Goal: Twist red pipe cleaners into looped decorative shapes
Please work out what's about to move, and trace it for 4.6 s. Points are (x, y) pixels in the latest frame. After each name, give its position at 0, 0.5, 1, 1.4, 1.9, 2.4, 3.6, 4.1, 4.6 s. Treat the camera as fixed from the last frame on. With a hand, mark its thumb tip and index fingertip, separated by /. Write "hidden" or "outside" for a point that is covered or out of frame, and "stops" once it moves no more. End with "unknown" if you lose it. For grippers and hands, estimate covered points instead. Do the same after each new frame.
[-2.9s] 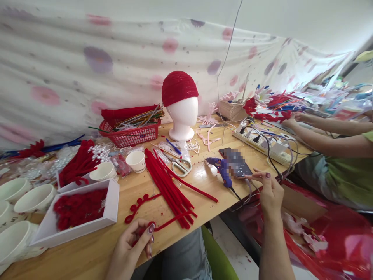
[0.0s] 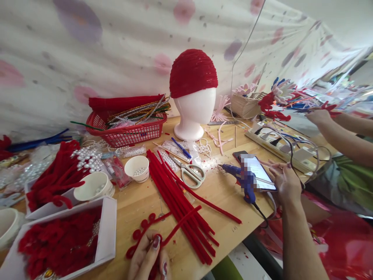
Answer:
looped red pipe cleaner: hidden hidden (175, 248) (175, 251) (176, 252) (177, 255) stops
right hand: (284, 162)/(274, 168) (292, 169)/(280, 174) (291, 182)/(281, 188) (289, 186)/(274, 188) (286, 188)/(269, 187) (299, 191)/(282, 190) (299, 191)/(284, 193) unknown

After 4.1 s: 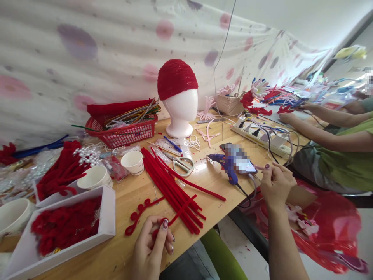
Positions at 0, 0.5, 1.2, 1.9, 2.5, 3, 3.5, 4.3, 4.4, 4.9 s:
looped red pipe cleaner: (168, 224) (169, 225) (169, 224) (170, 225) (170, 225) (170, 223) (174, 225) (142, 208) (136, 210) (117, 218)
left hand: (168, 218)/(167, 226) (168, 219)/(168, 228) (169, 219)/(168, 226) (170, 219)/(168, 226) (170, 220)/(169, 227) (169, 218)/(169, 227) (172, 218)/(173, 230) (131, 216)/(147, 221) (138, 214)/(151, 221) (107, 228)/(126, 227)

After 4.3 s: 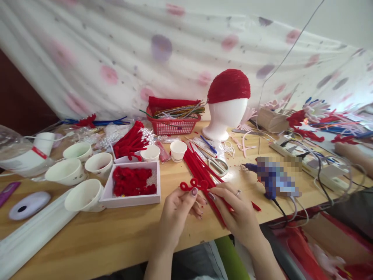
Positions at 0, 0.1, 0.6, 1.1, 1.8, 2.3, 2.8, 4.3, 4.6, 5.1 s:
looped red pipe cleaner: (198, 186) (191, 187) (179, 187) (169, 215) (185, 219) (190, 229) (198, 233) (197, 223) (207, 227) (219, 227)
left hand: (200, 187)/(202, 198) (200, 188)/(203, 199) (177, 190)/(189, 195) (188, 195)/(184, 212) (178, 193)/(183, 200) (184, 202)/(193, 202) (190, 210)/(200, 208) (191, 199)/(202, 204) (200, 204)/(207, 206) (216, 217)/(220, 208)
right hand: (215, 196)/(207, 195) (209, 195)/(202, 194) (198, 196)/(192, 198) (198, 199)/(185, 197) (190, 210)/(186, 214) (195, 214)/(187, 217) (192, 215)/(185, 216) (196, 214)/(189, 218) (206, 217)/(198, 216) (218, 221)/(214, 226)

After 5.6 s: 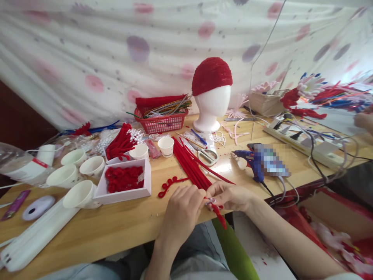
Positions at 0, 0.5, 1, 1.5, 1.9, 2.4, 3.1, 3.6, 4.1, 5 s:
looped red pipe cleaner: (216, 210) (217, 209) (207, 207) (194, 216) (205, 226) (182, 205) (184, 212) (190, 200) (191, 200) (191, 208)
left hand: (206, 197)/(206, 203) (207, 200)/(208, 208) (195, 193)/(194, 205) (191, 200)/(187, 211) (190, 211)/(190, 219) (185, 200)/(181, 213) (182, 196)/(187, 201) (191, 202)/(191, 203) (189, 202)/(189, 207) (195, 208)/(190, 216)
right hand: (212, 203)/(208, 205) (212, 204)/(206, 206) (199, 201)/(199, 201) (194, 209)/(195, 218) (195, 214)/(198, 213) (189, 213)/(190, 223) (190, 208)/(188, 203) (193, 207)/(190, 198) (192, 206)/(194, 206) (194, 218)/(198, 227)

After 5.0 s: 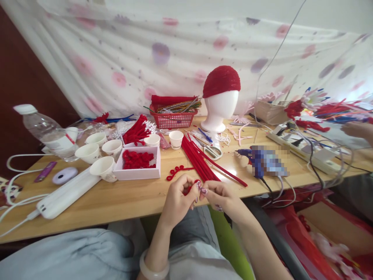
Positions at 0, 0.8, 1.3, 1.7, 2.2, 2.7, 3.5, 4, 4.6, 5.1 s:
looped red pipe cleaner: (198, 184) (201, 189) (199, 188) (202, 191) (205, 192) (204, 189) (204, 188) (207, 183) (200, 192) (208, 202)
left hand: (202, 183)/(197, 191) (203, 178)/(203, 189) (207, 188)/(204, 194) (210, 194)/(214, 183) (210, 195)/(215, 190) (210, 192)/(211, 184) (203, 181)/(206, 188) (206, 183)/(201, 187) (206, 182)/(202, 189) (213, 191)/(199, 203)
right hand: (202, 188)/(203, 200) (209, 185)/(212, 191) (210, 184)/(212, 194) (211, 186)/(213, 195) (214, 193)/(216, 197) (214, 191)/(215, 195) (214, 184)/(215, 194) (217, 176)/(210, 186) (204, 192)/(201, 199) (213, 203)/(213, 206)

